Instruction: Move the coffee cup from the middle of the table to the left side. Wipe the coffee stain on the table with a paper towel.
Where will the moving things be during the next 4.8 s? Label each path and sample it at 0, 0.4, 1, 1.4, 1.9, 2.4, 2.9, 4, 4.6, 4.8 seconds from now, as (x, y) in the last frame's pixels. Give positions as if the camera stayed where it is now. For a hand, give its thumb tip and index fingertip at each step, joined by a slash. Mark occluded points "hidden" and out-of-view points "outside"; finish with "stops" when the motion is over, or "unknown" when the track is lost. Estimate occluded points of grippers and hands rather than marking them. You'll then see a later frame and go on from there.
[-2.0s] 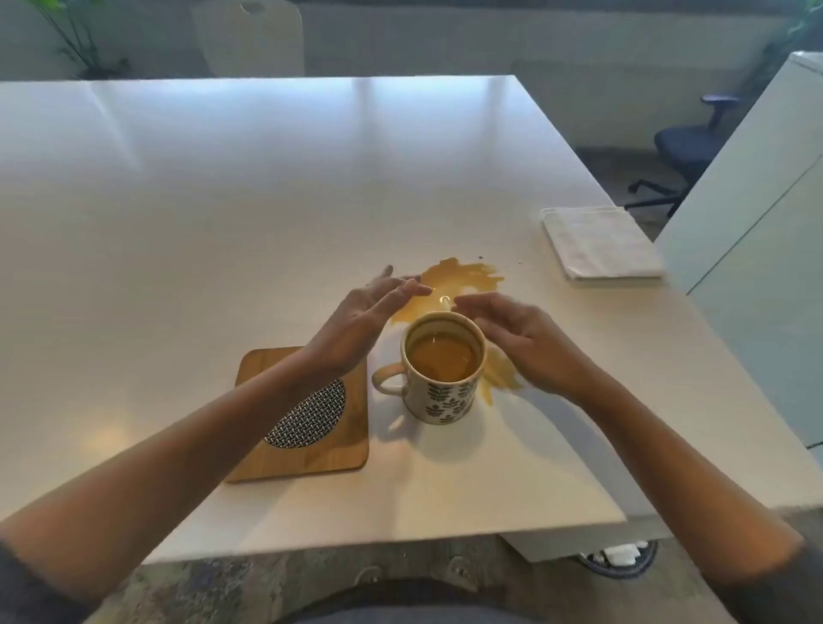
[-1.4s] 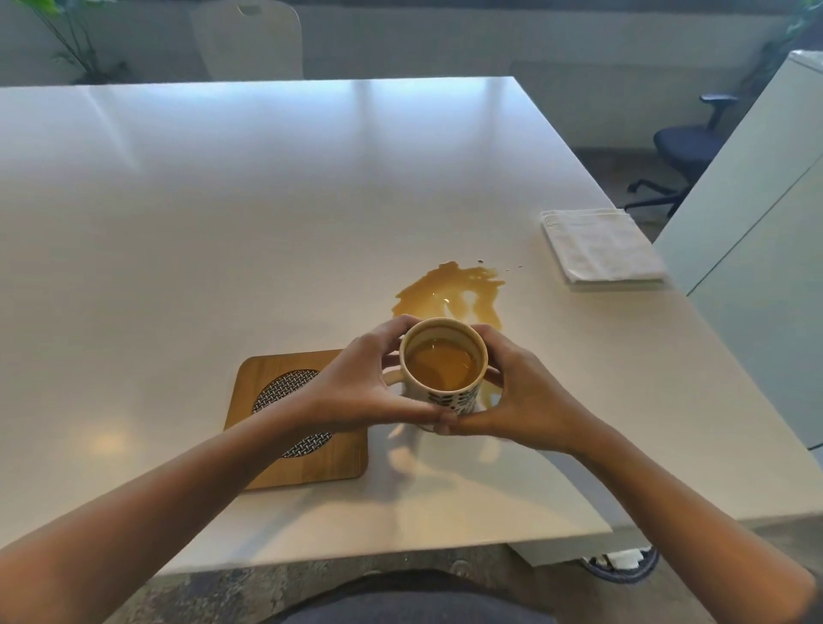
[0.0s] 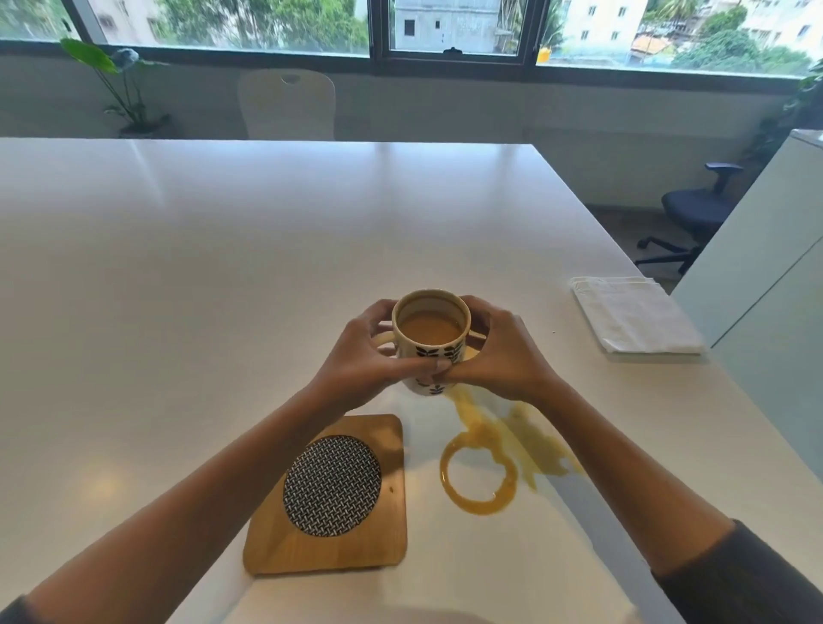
patterned ceramic coffee mug: (431, 341) (400, 320) (383, 320) (386, 321) (394, 320) stops
white paper towel: (638, 314) (638, 314) (638, 314) (638, 314) (638, 314) (638, 314) (637, 314) (556, 330) (550, 350) (593, 300)
left hand: (443, 365)/(422, 312) (417, 334)/(395, 294) (403, 331)/(379, 297) (405, 333)/(381, 300) (414, 321)/(362, 253) (472, 340)/(445, 281) (477, 342)/(468, 306) (548, 324)/(543, 310) (526, 325)/(529, 311) (478, 292)/(469, 273)
right hand: (425, 369)/(436, 304) (397, 347)/(407, 294) (386, 346)/(393, 296) (387, 350)/(395, 299) (509, 326)/(521, 292) (623, 366)/(614, 330) (625, 337)/(613, 328) (610, 268)/(586, 276) (565, 344)/(546, 322) (609, 286)/(603, 272)

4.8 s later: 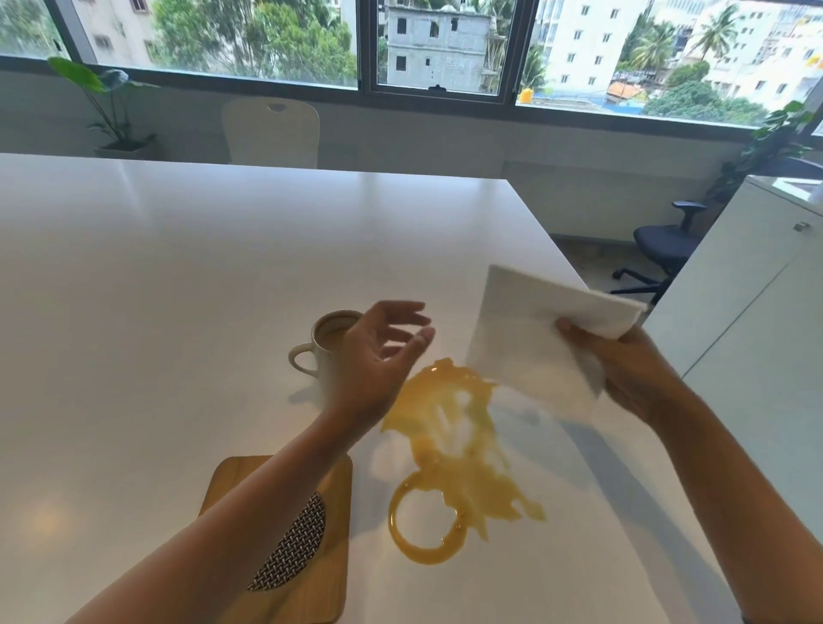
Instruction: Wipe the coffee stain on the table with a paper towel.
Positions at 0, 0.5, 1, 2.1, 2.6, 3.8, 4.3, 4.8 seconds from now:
white paper towel: (547, 337) (478, 328) (471, 349) (471, 349) (448, 364) (429, 438) (436, 455) (479, 452)
left hand: (429, 330)/(421, 310) (371, 325)/(369, 308) (362, 332)/(360, 316) (355, 352)/(359, 343) (373, 419)/(376, 413) (370, 410)/(351, 447) (372, 414)/(357, 432) (372, 414)/(369, 423)
right hand: (560, 325)/(555, 311) (511, 346)/(480, 310) (476, 371)/(457, 344) (477, 341)/(472, 358) (437, 372)/(419, 366) (418, 471)/(381, 458) (465, 465)/(425, 449) (480, 487)/(441, 454)

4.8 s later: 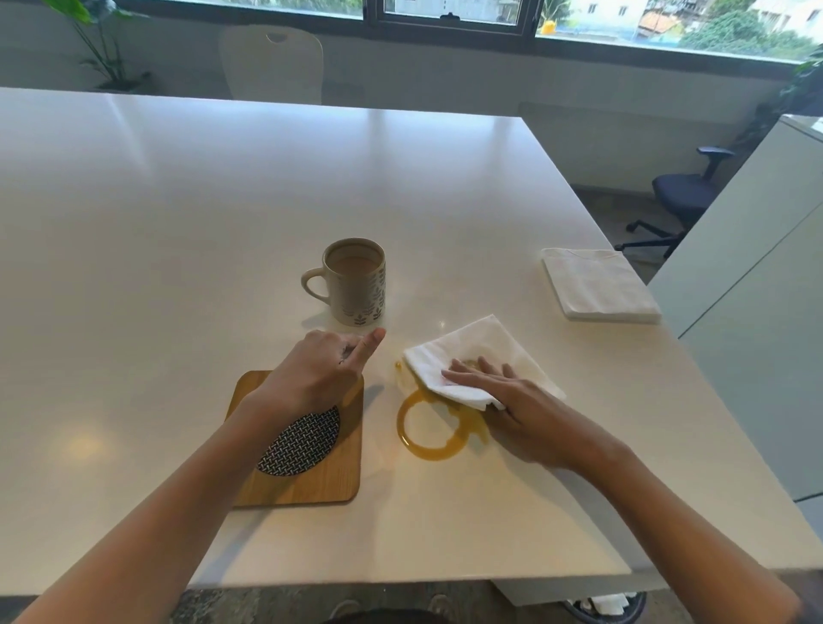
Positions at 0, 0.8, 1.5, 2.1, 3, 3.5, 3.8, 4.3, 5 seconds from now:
white paper towel: (481, 367) (444, 405) (465, 442) (511, 412) (511, 397) (507, 363) (493, 360) (495, 382) (486, 394)
left hand: (381, 329)/(377, 346) (389, 326)/(359, 371) (386, 323)/(350, 369) (390, 325)/(375, 344) (426, 306)/(472, 339) (452, 350)/(469, 355) (440, 346)/(457, 352) (450, 335)/(467, 352) (470, 384)/(481, 335)
right hand: (481, 400)/(445, 371) (436, 443)/(396, 402) (524, 472)/(468, 478) (543, 448)/(498, 423) (553, 355)/(520, 355) (547, 331)/(507, 335) (549, 366)/(523, 343) (552, 380)/(524, 370) (503, 419)/(491, 382)

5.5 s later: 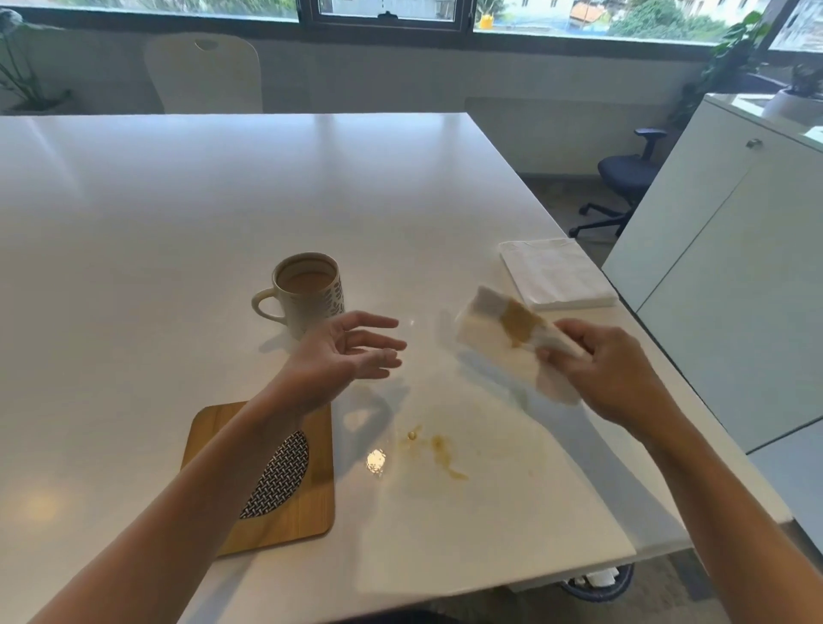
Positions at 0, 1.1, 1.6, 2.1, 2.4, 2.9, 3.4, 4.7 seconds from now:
white paper towel: (522, 342) (424, 397) (484, 305) (410, 318) (390, 337) (378, 361) (369, 414) (438, 438)
left hand: (393, 356)/(397, 328) (360, 367)/(361, 350) (308, 349)/(303, 351) (307, 349)/(300, 350) (322, 390)/(305, 353) (323, 405)/(305, 361) (306, 374)/(304, 357) (311, 376)/(303, 358)
right hand: (546, 345)/(540, 344) (455, 431)/(423, 376) (498, 330)/(480, 317) (428, 334)/(411, 319) (402, 356)/(389, 340) (387, 380)/(378, 360) (405, 436)/(372, 417) (456, 476)/(437, 419)

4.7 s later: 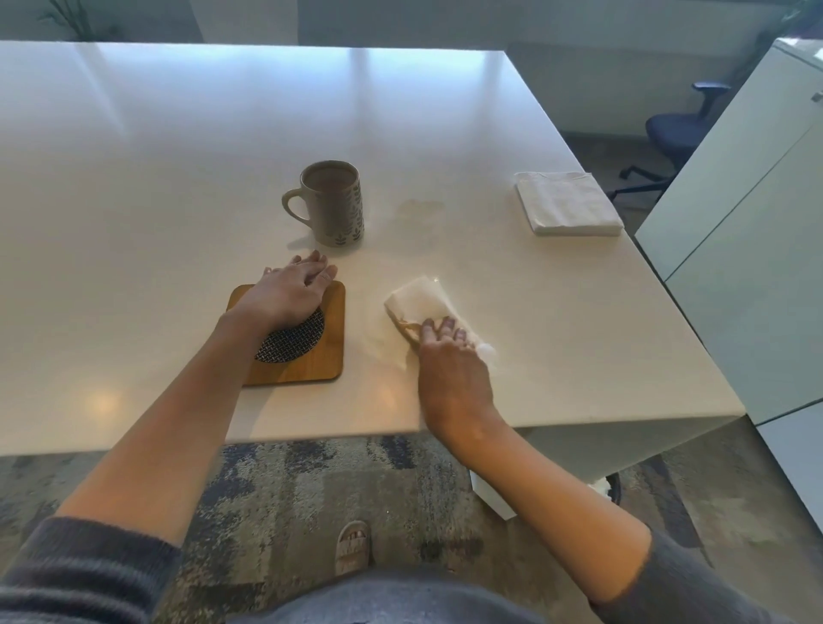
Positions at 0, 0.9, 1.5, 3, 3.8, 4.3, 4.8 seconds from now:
white paper towel: (435, 322) (424, 259) (364, 341) (406, 273) (396, 269) (453, 194) (402, 208)
left hand: (331, 269)/(325, 260) (330, 266)/(325, 258) (322, 266)/(322, 255) (328, 252)/(316, 250) (330, 243)/(315, 261) (331, 250)/(316, 271) (333, 250)/(317, 265)
right hand: (446, 352)/(435, 308) (449, 293)/(418, 293) (410, 355)/(382, 323) (425, 297)/(399, 288) (429, 283)/(398, 281) (460, 210)/(449, 202) (410, 215)/(397, 214)

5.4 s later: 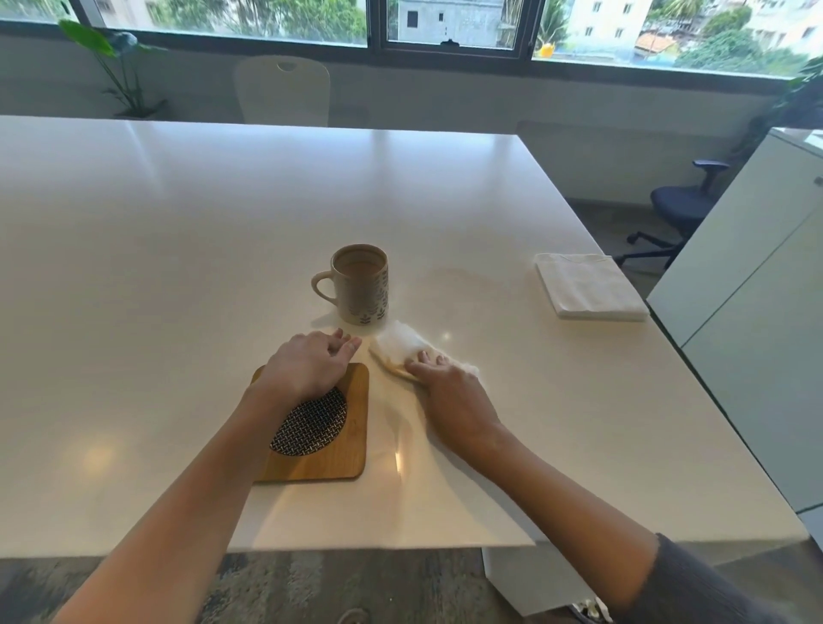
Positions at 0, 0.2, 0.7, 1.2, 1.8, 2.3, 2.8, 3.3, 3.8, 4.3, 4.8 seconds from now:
white paper towel: (414, 355) (410, 388) (402, 462) (438, 377) (418, 340) (430, 319) (444, 307) (444, 345) (443, 333) (448, 332) (450, 325)
left hand: (357, 336)/(340, 339) (356, 335)/(343, 343) (359, 335)/(344, 343) (360, 331)/(347, 337) (399, 327)/(403, 313) (418, 315)/(421, 293) (431, 323)/(438, 291) (433, 335)/(438, 292) (422, 327)/(444, 292) (429, 329)/(435, 288) (380, 263)/(340, 220)
right hand: (431, 379)/(406, 366) (432, 411)/(398, 394) (438, 464)/(396, 465) (446, 375)/(426, 365) (427, 347)/(414, 332) (441, 327)/(437, 306) (453, 314)/(444, 290) (460, 323)/(449, 294) (441, 330)/(440, 307) (442, 331)/(449, 317) (450, 314)/(449, 313)

